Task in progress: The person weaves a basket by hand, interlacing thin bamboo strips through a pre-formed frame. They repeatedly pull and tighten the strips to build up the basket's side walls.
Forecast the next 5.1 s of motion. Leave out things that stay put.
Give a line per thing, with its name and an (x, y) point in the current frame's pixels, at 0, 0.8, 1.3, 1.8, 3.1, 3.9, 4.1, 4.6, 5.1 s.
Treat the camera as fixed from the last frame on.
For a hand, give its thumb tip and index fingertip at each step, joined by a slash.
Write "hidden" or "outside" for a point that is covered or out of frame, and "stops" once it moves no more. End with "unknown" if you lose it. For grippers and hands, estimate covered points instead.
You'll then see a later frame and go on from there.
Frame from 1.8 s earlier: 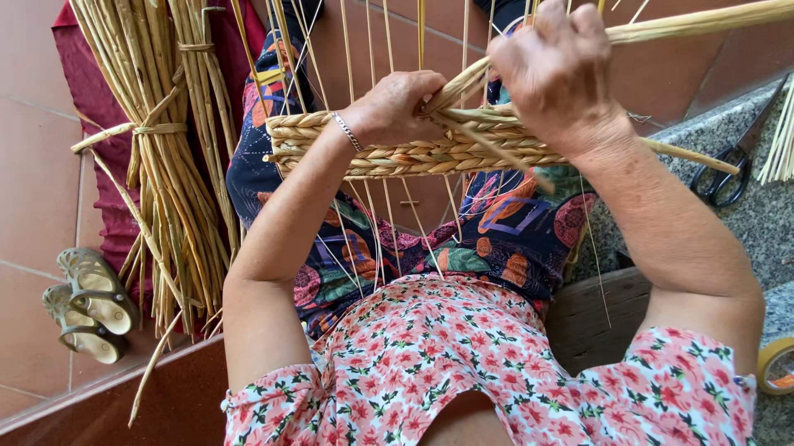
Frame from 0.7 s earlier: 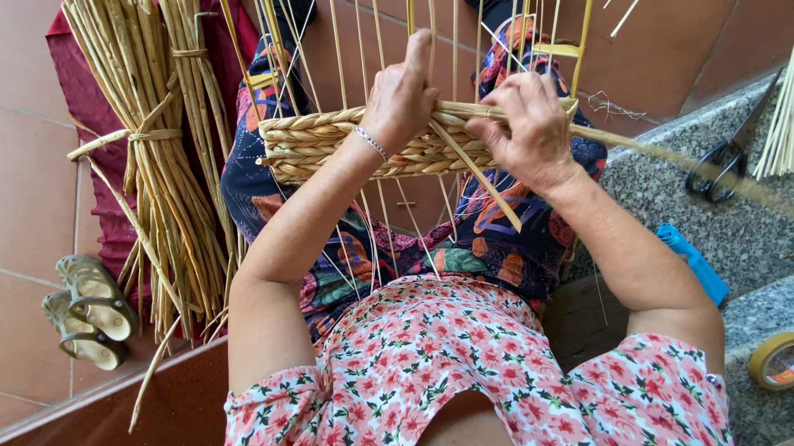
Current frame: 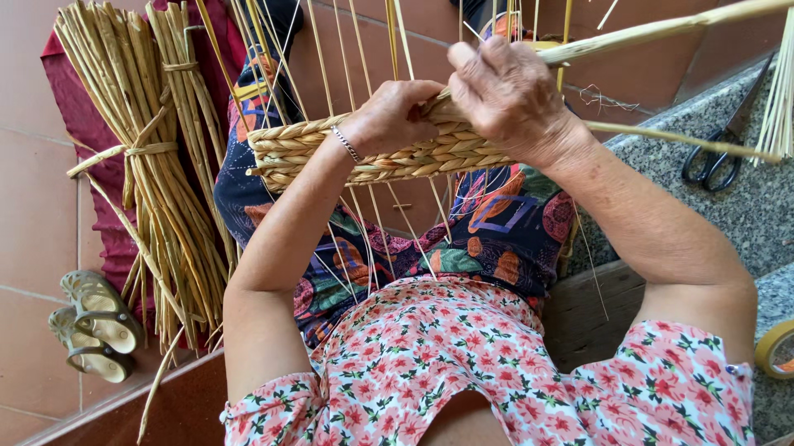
woven basket on yellow wire frame: (403, 141) (404, 147) (405, 146) (384, 136) (383, 133) (386, 132) (383, 131) (382, 128) (381, 125)
left hand: (438, 132)/(445, 99) (441, 93)/(433, 87) (447, 89)/(451, 86) (474, 110)/(460, 99) (462, 104)/(475, 92) (468, 120)/(471, 112) (469, 104)/(464, 99) (454, 78)/(464, 82) (449, 66)/(453, 68)
right hand: (466, 81)/(478, 82) (463, 116)/(490, 108) (510, 127)/(516, 119) (513, 91)/(528, 87) (518, 106)/(530, 101) (492, 101)/(514, 91) (490, 101)/(516, 95) (524, 118)/(548, 114) (525, 123)/(542, 125)

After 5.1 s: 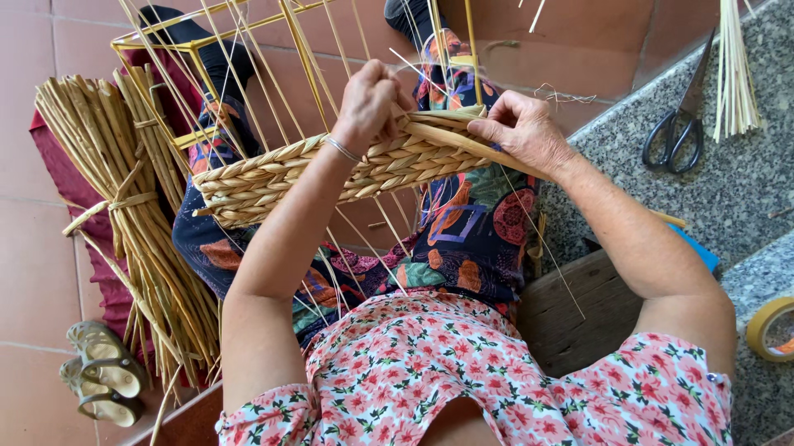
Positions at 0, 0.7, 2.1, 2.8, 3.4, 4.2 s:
left hand: (389, 83)/(393, 84) (409, 103)/(381, 51) (434, 121)/(430, 110) (416, 74)/(394, 46) (443, 131)/(452, 99) (451, 114)/(455, 109)
right hand: (472, 127)/(491, 125) (485, 114)/(504, 105) (457, 103)/(494, 84) (485, 154)/(494, 121) (471, 91)/(477, 86) (518, 97)/(510, 106)

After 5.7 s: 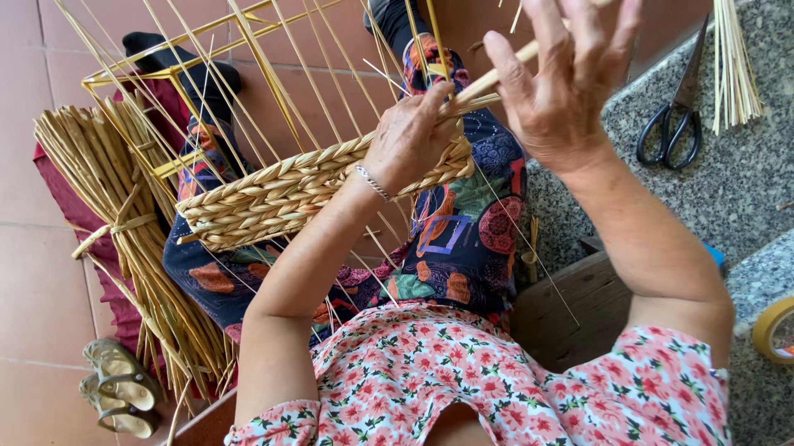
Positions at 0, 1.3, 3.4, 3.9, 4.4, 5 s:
woven basket on yellow wire frame: (316, 166) (341, 165) (289, 167) (286, 162) (304, 149) (321, 148)
left hand: (439, 120)/(442, 87) (203, 189)/(205, 180) (161, 214)/(161, 211) (157, 206)/(157, 203) (169, 186)/(142, 176) (489, 93)/(492, 76)
right hand: (501, 57)/(499, 53) (475, 78)/(470, 80) unknown

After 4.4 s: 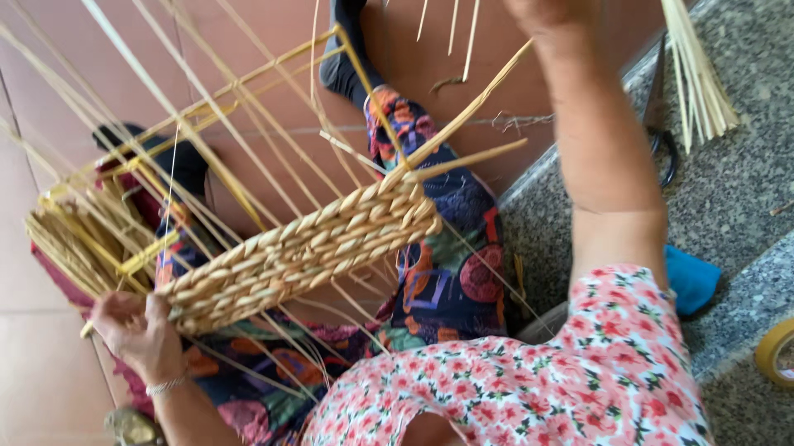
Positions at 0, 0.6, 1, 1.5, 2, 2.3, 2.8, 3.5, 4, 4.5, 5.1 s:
woven basket on yellow wire frame: (279, 242) (282, 246) (290, 245) (286, 242) (298, 238) (301, 237) (308, 232) (307, 238) (349, 222) (377, 189) (377, 191)
thin bamboo stick: hidden (563, 190) (477, 188) (456, 232) (461, 233) (466, 221) (477, 228) hidden hidden hidden hidden
left hand: (150, 300)/(124, 296) (437, 180)/(436, 167) (430, 165)/(429, 146) (448, 133)/(433, 120) (399, 158)/(400, 152) (393, 178)/(398, 167) (405, 144)/(397, 128) (377, 181)/(376, 165) (265, 229)/(264, 218) (189, 320)/(187, 315) (217, 317)/(212, 318)
right hand: (560, 22)/(548, 21) (560, 158)/(561, 143) (479, 198)/(472, 168) (443, 207)/(424, 185) (433, 164)/(427, 154) (425, 142)/(421, 145) (436, 130)/(422, 143) (426, 153)/(430, 141) (473, 153)/(475, 146) (515, 122)/(507, 120) (498, 117)/(491, 117)

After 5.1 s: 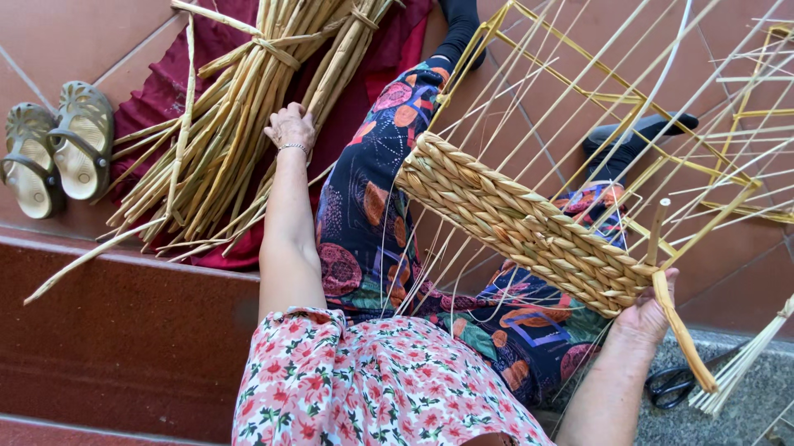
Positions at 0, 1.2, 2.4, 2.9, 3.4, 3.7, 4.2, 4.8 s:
woven basket on yellow wire frame: (546, 204) (550, 193) (512, 196) (622, 249) (624, 244) (582, 224) (608, 233) (603, 233)
long dried reed strand: hidden (242, 91) (403, 116) (680, 384) (762, 384) (693, 309) (681, 260) (573, 217)
left hand: (313, 110)/(305, 105) (254, 73)/(249, 71) (360, 174)/(372, 159) (583, 365)/(607, 359) (682, 254)/(701, 253) (668, 251)/(672, 242) (667, 214)/(664, 209) (340, 96)/(333, 109)
right hand: (681, 271)/(668, 263) (682, 259)/(677, 252) (671, 270)/(664, 264) outside/(781, 393) (712, 319)/(709, 312) (656, 280)/(656, 269) (661, 268)/(658, 255) (662, 268)/(662, 262)

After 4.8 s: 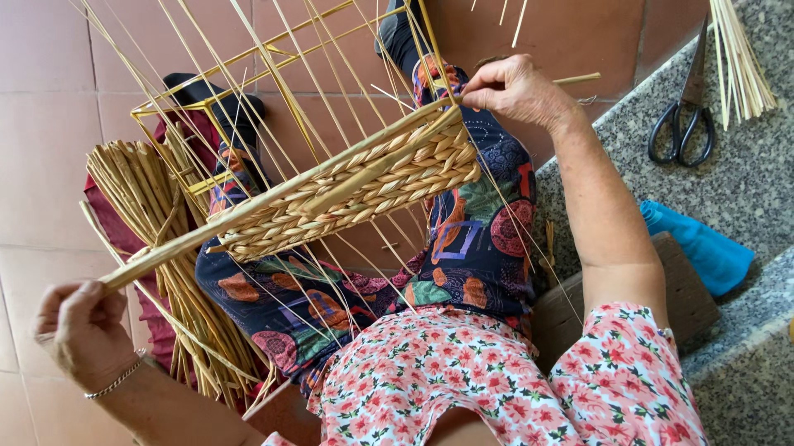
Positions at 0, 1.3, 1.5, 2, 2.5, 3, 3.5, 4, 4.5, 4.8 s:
woven basket on yellow wire frame: (333, 167) (317, 169) (315, 170) (319, 170) (313, 172) (310, 174) (310, 172) (316, 175) (313, 177) (308, 171)
long dried reed strand: (341, 161) (301, 194) (293, 202) (303, 226) (301, 222) (233, 125) (319, 60) (241, 100) (257, 176) (300, 191)
left hand: (106, 284)/(109, 295) (411, 137)/(409, 128) (415, 99)/(407, 90) (414, 147)/(401, 112) (405, 167)/(386, 141) (361, 105)/(355, 102) (399, 74)/(392, 76) (379, 149)/(368, 133) (369, 159)/(364, 147) (381, 171)/(358, 158)
right hand: (468, 100)/(467, 94) (440, 108)/(436, 101) (442, 109)/(434, 103) (424, 118)/(422, 113) (431, 97)/(432, 80) (413, 120)/(410, 110) (423, 114)/(415, 107) (417, 118)/(415, 118) (405, 109)/(411, 112) (402, 107)/(395, 87)

